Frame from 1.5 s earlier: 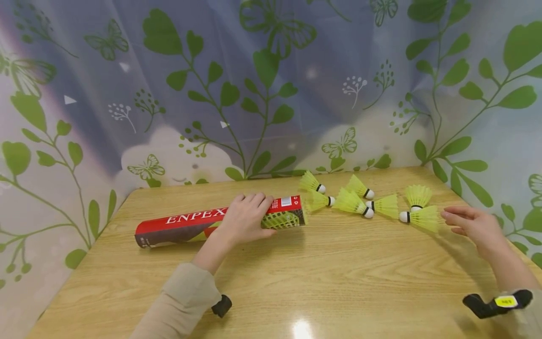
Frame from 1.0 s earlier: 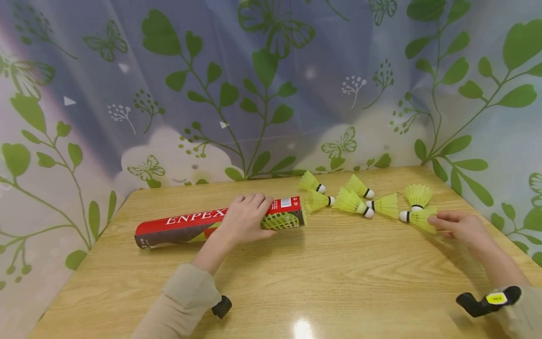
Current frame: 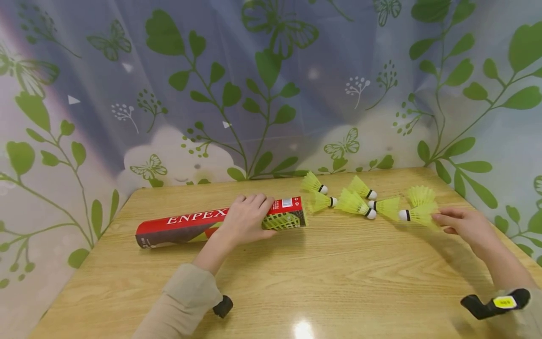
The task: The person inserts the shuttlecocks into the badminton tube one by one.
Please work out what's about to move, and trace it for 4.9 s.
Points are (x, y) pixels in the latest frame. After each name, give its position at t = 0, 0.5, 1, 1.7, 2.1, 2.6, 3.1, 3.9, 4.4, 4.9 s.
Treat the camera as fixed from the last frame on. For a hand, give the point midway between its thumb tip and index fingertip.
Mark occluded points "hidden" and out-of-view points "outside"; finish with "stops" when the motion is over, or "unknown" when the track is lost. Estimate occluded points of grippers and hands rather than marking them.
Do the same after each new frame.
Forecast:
yellow shuttlecock: (419, 215) (405, 208) (381, 208) (352, 203) (338, 203) (327, 204) (314, 205) (311, 207) (310, 210) hidden
right hand: (422, 213) (408, 206) (388, 204) (362, 197) (345, 198) (336, 199) (322, 204) (311, 208) (308, 209) (306, 211)

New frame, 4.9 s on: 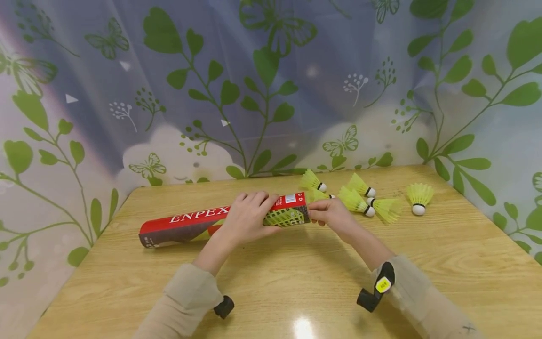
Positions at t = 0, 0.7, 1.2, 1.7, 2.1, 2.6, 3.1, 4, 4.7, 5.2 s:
yellow shuttlecock: (385, 207) (385, 207) (385, 207) (385, 207) (385, 207) (385, 207) (381, 209) (381, 191) (352, 187) (329, 194)
right hand: (305, 209) (316, 203) (347, 197) (378, 193) (387, 196) (383, 200) (382, 203) (390, 193) (362, 192) (341, 199)

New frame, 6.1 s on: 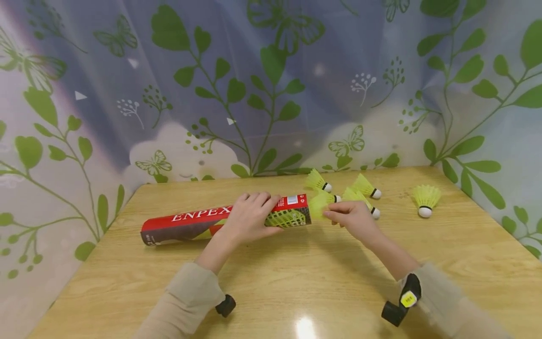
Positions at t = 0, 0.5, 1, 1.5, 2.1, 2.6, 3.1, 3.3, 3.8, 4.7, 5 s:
right hand: (322, 208) (318, 209) (317, 209) (312, 211) (310, 213) (322, 208) (357, 199) (371, 196) (403, 189) (427, 185) (423, 189)

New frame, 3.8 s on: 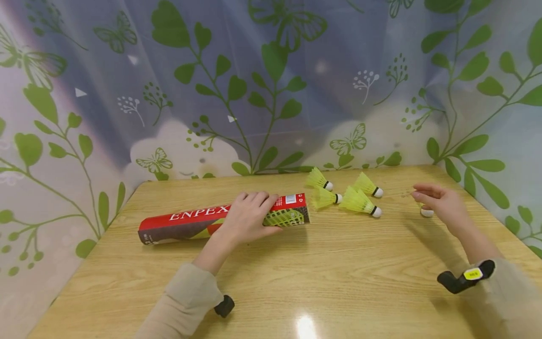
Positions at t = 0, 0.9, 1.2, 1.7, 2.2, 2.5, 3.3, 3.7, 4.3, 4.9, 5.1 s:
yellow shuttlecock: (426, 206) (426, 206) (426, 200) (425, 207) (416, 206) (409, 198) (378, 197) (361, 200) (339, 199) (322, 203) (319, 203)
right hand: (406, 189) (429, 184) (425, 188) (422, 196) (419, 197) (413, 193) (387, 193) (369, 197) (348, 199) (330, 206) (326, 208)

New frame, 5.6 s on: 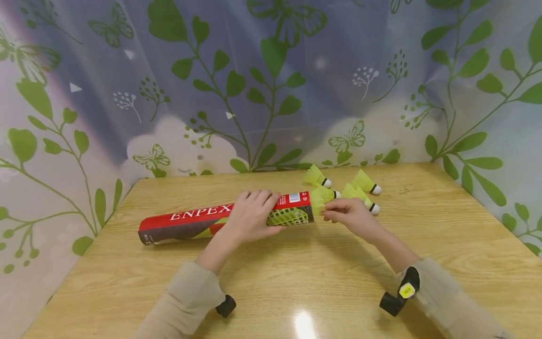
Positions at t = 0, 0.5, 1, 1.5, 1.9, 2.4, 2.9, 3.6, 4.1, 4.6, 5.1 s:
right hand: (320, 209) (317, 209) (310, 212) (309, 214) (310, 215) (309, 215) (320, 208) (343, 188) (325, 181) (314, 185) (317, 190)

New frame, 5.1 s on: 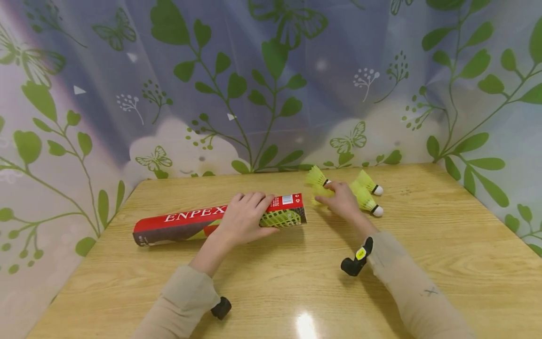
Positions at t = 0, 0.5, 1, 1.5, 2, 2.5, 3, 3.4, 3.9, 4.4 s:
yellow shuttlecock: (321, 196) (322, 196) (324, 201) (326, 202) (332, 199) (331, 206) (318, 206) (315, 208) (311, 208) (309, 209)
right hand: (319, 191) (322, 190) (325, 191) (329, 192) (334, 190) (332, 194) (315, 197) (314, 200) (312, 200) (309, 201)

